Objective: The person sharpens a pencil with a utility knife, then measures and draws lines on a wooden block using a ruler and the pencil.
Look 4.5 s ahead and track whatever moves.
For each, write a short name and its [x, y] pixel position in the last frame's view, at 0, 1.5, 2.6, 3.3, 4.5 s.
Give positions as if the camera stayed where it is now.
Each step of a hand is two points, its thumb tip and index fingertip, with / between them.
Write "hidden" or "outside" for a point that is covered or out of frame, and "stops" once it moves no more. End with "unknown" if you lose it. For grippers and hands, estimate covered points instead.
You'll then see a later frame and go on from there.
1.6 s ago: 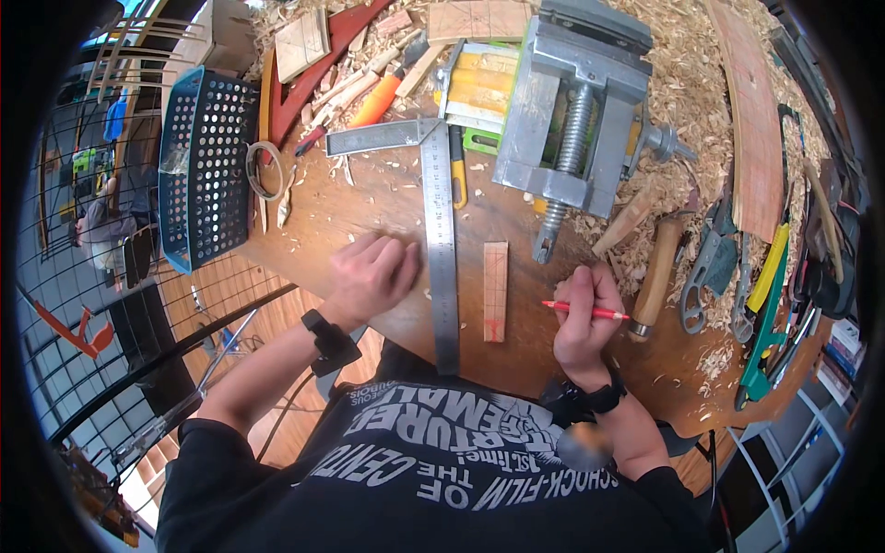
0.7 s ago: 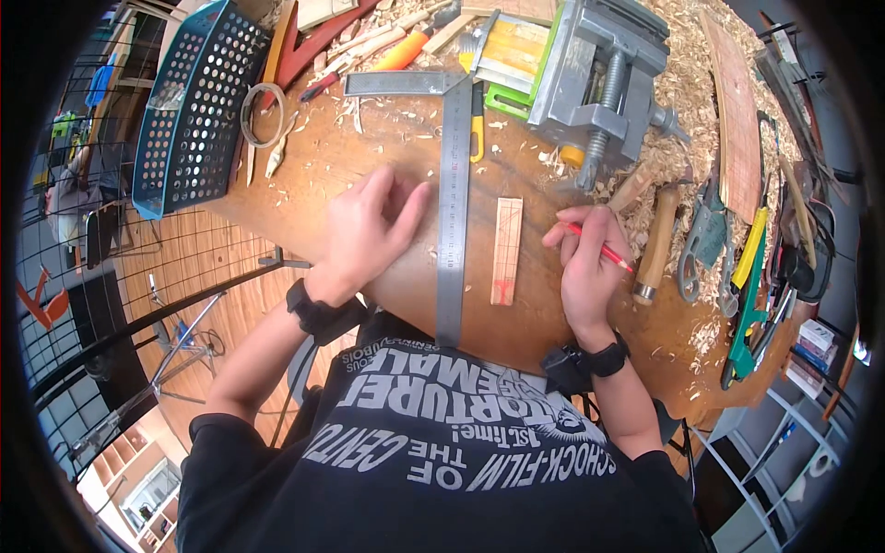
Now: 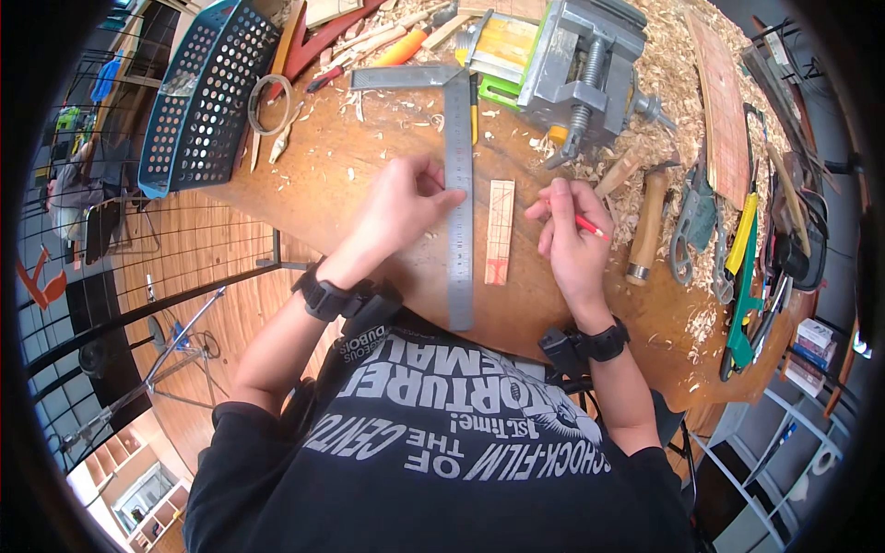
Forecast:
steel L-shaped square ruler: [459, 174] [478, 197] [483, 195] [469, 193] [475, 194]
red pencil: [577, 218] [551, 231] [550, 226] [548, 220] hidden
left hand: [454, 197]/[438, 192] [472, 222]/[460, 218] stops
right hand: [560, 184]/[543, 200] [505, 225]/[515, 218] [506, 223]/[517, 207] [505, 223]/[517, 201] unknown

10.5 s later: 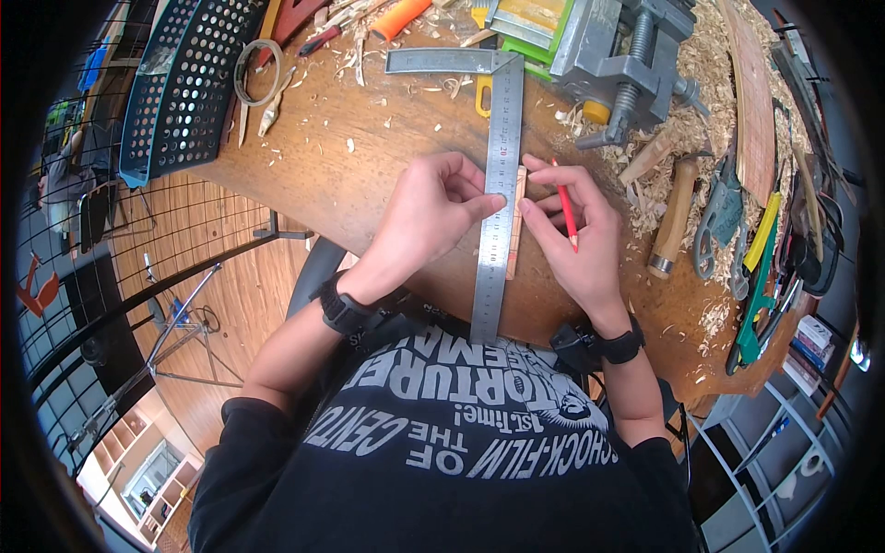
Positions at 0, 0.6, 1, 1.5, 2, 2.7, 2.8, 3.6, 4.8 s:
red pencil: [567, 207] [566, 208] [567, 207] [566, 207] [567, 208] [580, 208] [577, 206] [564, 184] [562, 185]
right hand: [528, 204]/[538, 179] [529, 205]/[538, 182] [529, 204]/[539, 182] [529, 205]/[537, 180] [531, 213]/[537, 185] [566, 175]/[564, 198] [558, 173]/[561, 199] [538, 153]/[558, 185] [534, 158]/[557, 187]

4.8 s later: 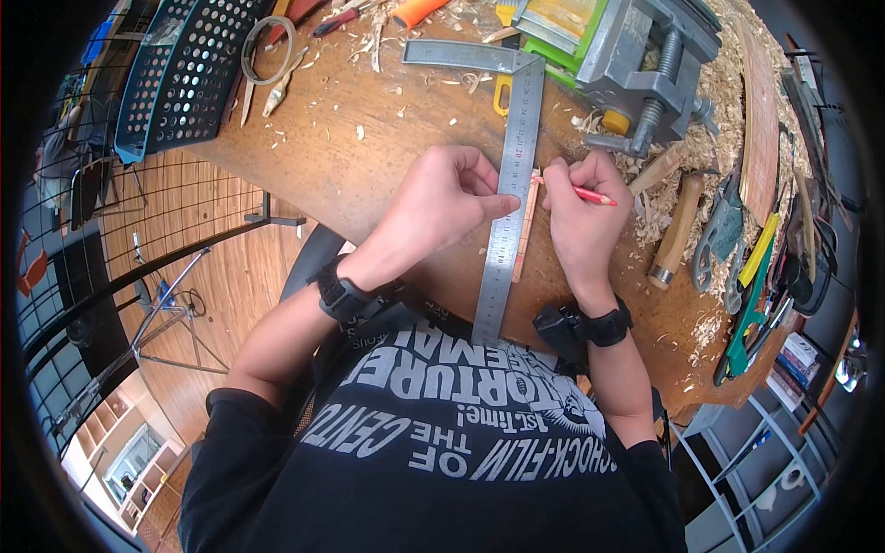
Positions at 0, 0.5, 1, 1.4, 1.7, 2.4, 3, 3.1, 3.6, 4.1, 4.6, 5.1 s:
red pencil: [575, 191] [574, 191] [574, 198] [574, 201] [572, 206] [567, 221] [559, 235] [556, 239] [557, 240] [558, 236] [565, 224] [568, 212]
right hand: [550, 162]/[571, 192] [550, 166]/[573, 194] [544, 174]/[572, 199] [546, 176]/[571, 202] [541, 185]/[569, 210] [539, 205]/[564, 223] [532, 219]/[559, 235] [529, 223]/[559, 238] [527, 229]/[558, 240] [527, 225]/[557, 236] [533, 198]/[563, 220] [538, 189]/[565, 211]

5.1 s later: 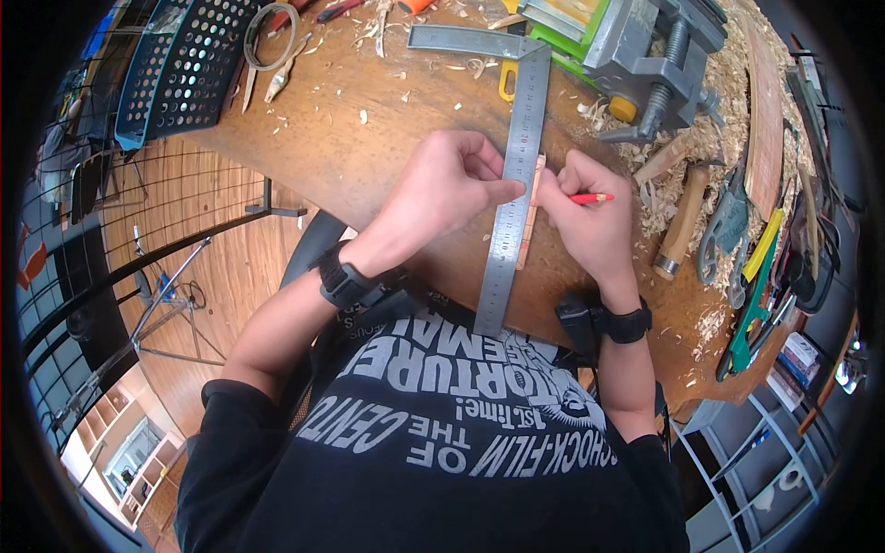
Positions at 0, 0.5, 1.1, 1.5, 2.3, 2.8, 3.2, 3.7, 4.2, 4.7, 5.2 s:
steel L-shaped square ruler: [521, 160] [521, 161] [521, 161] [521, 161] [520, 161] [519, 161] [520, 162] [520, 162] [520, 161] [487, 140] [393, 99]
red pencil: [574, 199] [570, 206] [560, 224] [558, 223] [579, 177] [582, 170] [584, 171] [577, 191] [580, 204] [614, 190] [617, 190]
right hand: [544, 175]/[571, 198] [540, 194]/[564, 207] [530, 216]/[558, 222] [530, 217]/[558, 223] [550, 147]/[573, 182] [556, 134]/[573, 174] [562, 135]/[577, 177] [549, 167]/[576, 190] [547, 186]/[573, 207] [599, 147]/[597, 186] [607, 147]/[603, 184]

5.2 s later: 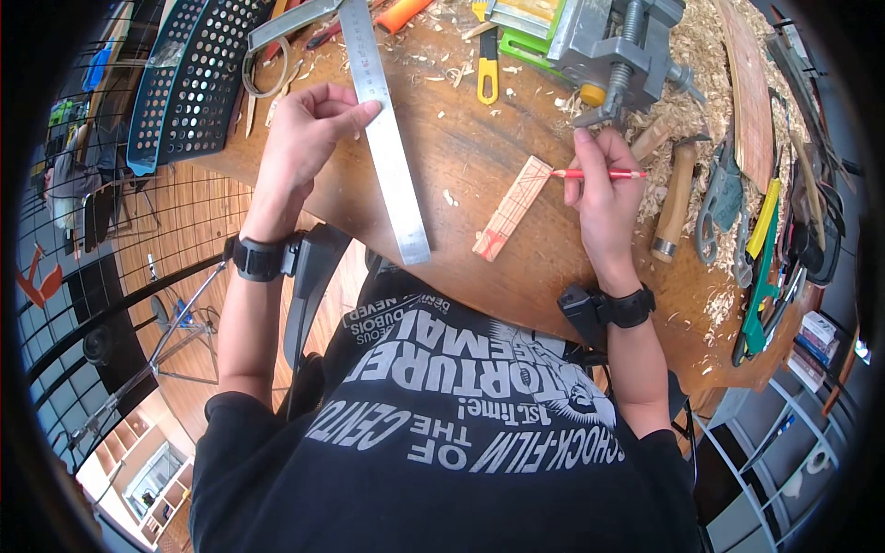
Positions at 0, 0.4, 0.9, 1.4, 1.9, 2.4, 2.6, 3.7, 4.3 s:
steel L-shaped square ruler: [379, 113] [376, 97] stops
red pencil: [597, 174] [600, 171] [587, 192] [558, 210] [578, 199] [532, 178] stops
small wooden block with red markings: [513, 209] [513, 209] [513, 209] [499, 197] [487, 185] [491, 183] [492, 183] hidden [492, 183]
left hand: [376, 109]/[363, 107] [375, 92]/[361, 89] [372, 90]/[360, 87] [485, 187]/[483, 170] [466, 234]/[490, 106] [467, 222]/[495, 110] [466, 220]/[498, 115] unknown
right hand: [582, 133]/[584, 171] [586, 129]/[578, 159] [549, 175]/[564, 197] [523, 201]/[535, 189] [561, 152]/[523, 189] [488, 167]/[524, 182] [495, 174]/[527, 182] stops

